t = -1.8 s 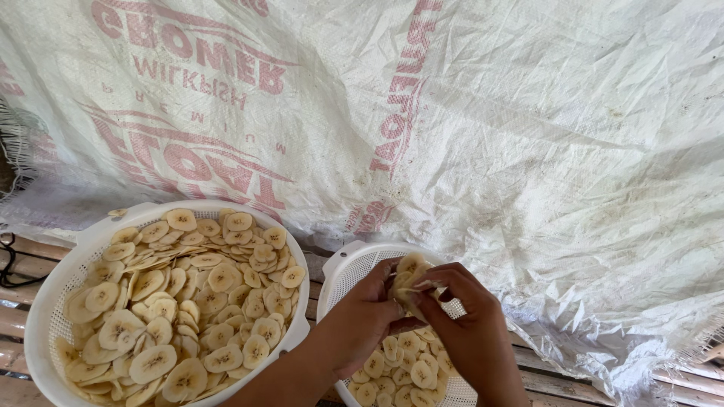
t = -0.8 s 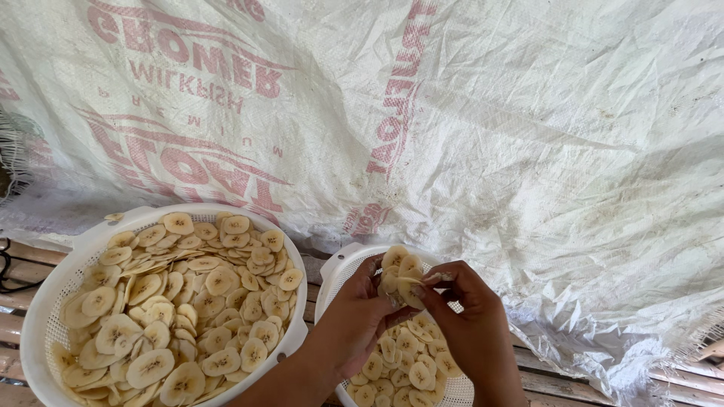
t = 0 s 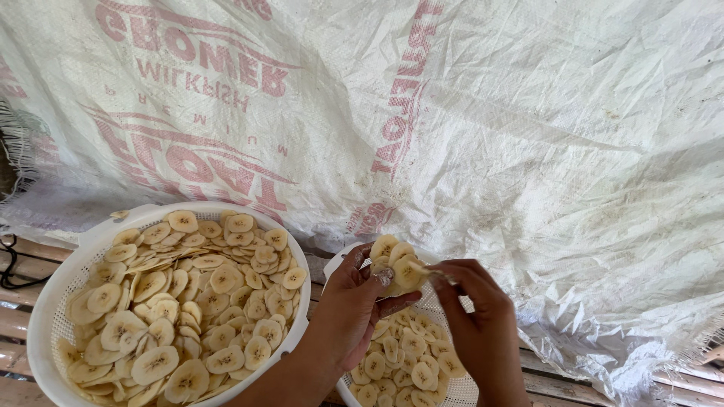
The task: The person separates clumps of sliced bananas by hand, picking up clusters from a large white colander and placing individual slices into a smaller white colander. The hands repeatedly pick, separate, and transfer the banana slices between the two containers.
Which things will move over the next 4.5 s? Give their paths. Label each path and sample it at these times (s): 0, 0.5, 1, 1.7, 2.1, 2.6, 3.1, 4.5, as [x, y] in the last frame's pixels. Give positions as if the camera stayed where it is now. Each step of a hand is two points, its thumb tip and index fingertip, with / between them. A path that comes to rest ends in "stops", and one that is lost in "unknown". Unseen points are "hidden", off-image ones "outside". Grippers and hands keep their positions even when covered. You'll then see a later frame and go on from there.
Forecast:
clump of banana slices: [396, 265] [397, 262] [394, 260] [404, 269] [392, 261] [401, 297] [402, 280] [390, 273]
left hand: [388, 270]/[393, 248] [394, 270]/[395, 249] [387, 265]/[393, 250] [405, 279]/[411, 264] [393, 267]/[405, 261] [404, 287]/[419, 281] [389, 282]/[405, 258] [386, 270]/[390, 242]
right hand: [436, 279]/[428, 270] [419, 295]/[417, 260] [439, 278]/[439, 263] [447, 277]/[446, 262] [461, 269]/[455, 259] [443, 284]/[440, 274] [410, 305]/[404, 266] [438, 273]/[437, 260]

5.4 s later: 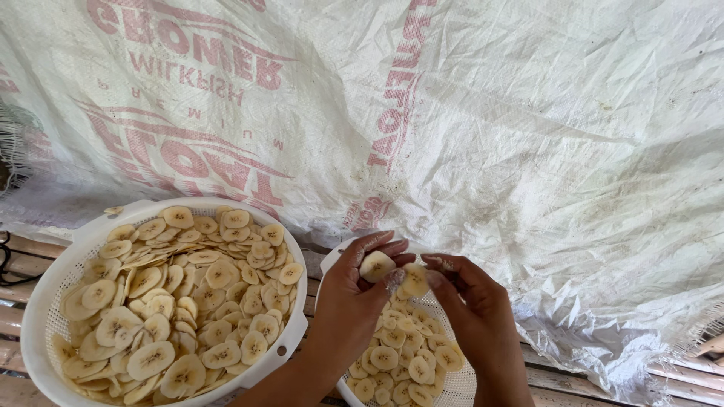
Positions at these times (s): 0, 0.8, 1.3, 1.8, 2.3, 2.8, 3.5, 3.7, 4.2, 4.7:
clump of banana slices: [377, 267] [404, 276] hidden hidden hidden hidden hidden hidden hidden hidden
clump of banana slices: hidden hidden hidden [221, 276] [235, 280] [348, 265] [408, 260] [407, 265] [405, 271] [395, 258]
left hand: [398, 272]/[394, 238] [374, 258]/[399, 243] [342, 250]/[343, 204] [218, 303]/[219, 260] [232, 311]/[240, 275] [348, 247]/[351, 246] [393, 260]/[412, 255] [393, 264]/[410, 262] [388, 260]/[402, 257] [399, 265]/[396, 245]
right hand: [432, 278]/[427, 262] [403, 303]/[410, 264] [461, 257]/[452, 236] [452, 258]/[446, 244] [445, 262]/[441, 245] [400, 305]/[398, 273] [412, 279]/[419, 245] [413, 281]/[419, 251] [420, 281]/[422, 261] [448, 264]/[448, 252]

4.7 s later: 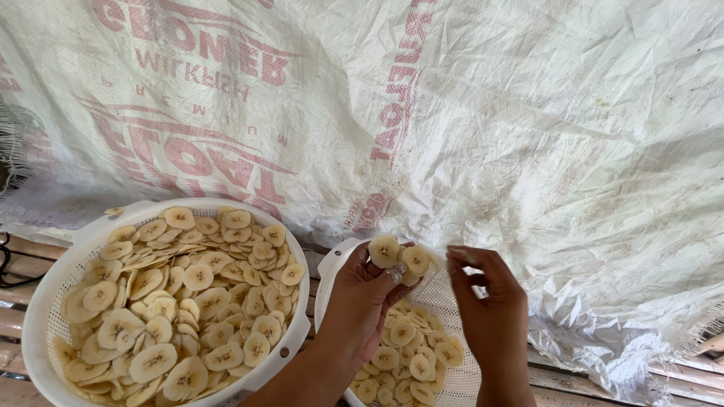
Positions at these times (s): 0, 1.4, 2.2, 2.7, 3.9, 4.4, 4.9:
clump of banana slices: hidden hidden hidden hidden [191, 245] [211, 187] [388, 241]
left hand: [402, 265]/[398, 245] [396, 254]/[401, 240] [404, 259]/[415, 242] [320, 251]/[322, 235] [168, 249]/[198, 225] [203, 192]/[208, 175] [382, 246]/[382, 227]
right hand: [450, 264]/[450, 252] [457, 267]/[453, 249] [442, 269]/[441, 255] [447, 269]/[438, 262] [437, 272]/[428, 263] [427, 275]/[418, 266] [433, 267]/[430, 243]

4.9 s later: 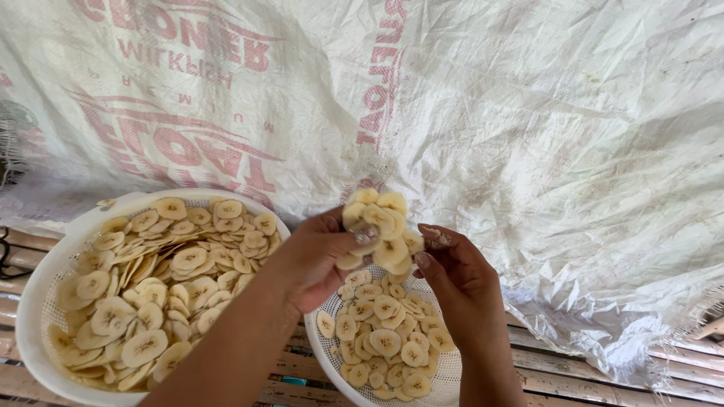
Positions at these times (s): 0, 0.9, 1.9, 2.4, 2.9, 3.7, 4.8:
clump of banana slices: [379, 231] [366, 229] [368, 233] [399, 252] [400, 254] [386, 245] [396, 260]
left hand: [371, 236]/[374, 218] [366, 237]/[367, 218] [362, 238]/[376, 217] [392, 268]/[411, 253] [395, 269]/[411, 247] [387, 246]/[394, 230] [397, 259]/[407, 245]
right hand: [424, 256]/[422, 232] [434, 261]/[428, 241] [432, 253]/[424, 251] [412, 267]/[419, 246] [420, 266]/[428, 240] [456, 253]/[457, 252] [450, 255]/[447, 241]

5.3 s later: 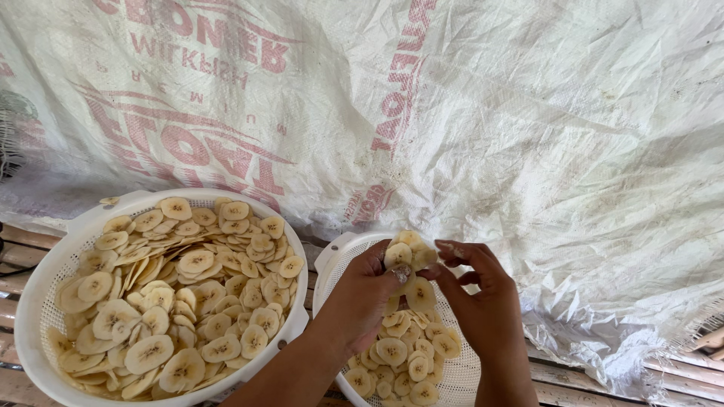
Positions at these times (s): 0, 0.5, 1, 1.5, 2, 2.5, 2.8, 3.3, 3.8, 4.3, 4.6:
clump of banana slices: [409, 266] [404, 264] [422, 283] [399, 255] [376, 235] [402, 250] [401, 241] [390, 224] [400, 230] [420, 246] [405, 241]
single banana slice: hidden hidden hidden hidden hidden [409, 270] [432, 256] hidden hidden hidden hidden
left hand: [407, 265]/[417, 251] [402, 272]/[413, 243] [413, 295]/[436, 276] [395, 263]/[408, 235] [377, 237]/[386, 217] [396, 247]/[416, 232] [406, 277]/[411, 224] [363, 231]/[392, 204] [371, 233]/[401, 223] [399, 253]/[425, 247] [385, 244]/[410, 244]
right hand: [433, 268]/[438, 246] [470, 256]/[467, 244] [444, 272]/[439, 259] [469, 266]/[463, 248] [455, 267]/[454, 255] [418, 280]/[422, 268] [445, 262]/[448, 262] [405, 290]/[413, 268] [438, 273]/[440, 246] [460, 263]/[457, 248] [439, 270]/[439, 249]

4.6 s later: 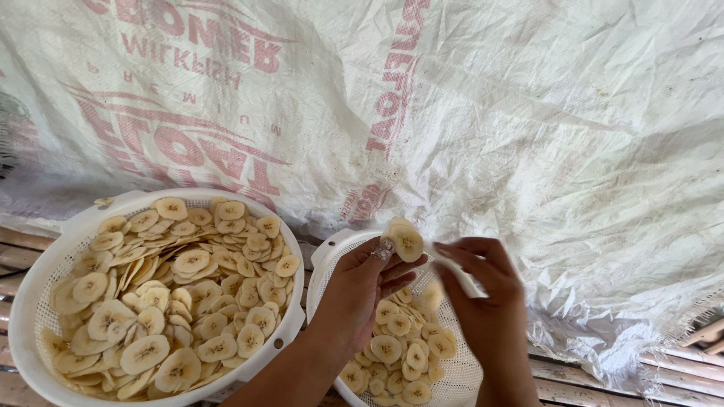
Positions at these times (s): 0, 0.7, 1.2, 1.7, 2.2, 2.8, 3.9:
clump of banana slices: hidden hidden hidden hidden hidden [256, 199] [409, 270]
left hand: [383, 242]/[408, 243] [390, 265]/[403, 246] [379, 257]/[371, 215] [161, 272]/[148, 246] [144, 253]/[144, 251] [254, 198]/[262, 179] [410, 291]/[416, 248]
right hand: [437, 268]/[437, 247] [461, 254]/[460, 236] [448, 266]/[449, 246] [447, 260]/[447, 236] [448, 254]/[445, 235] [430, 270]/[425, 247] [416, 275]/[425, 259]

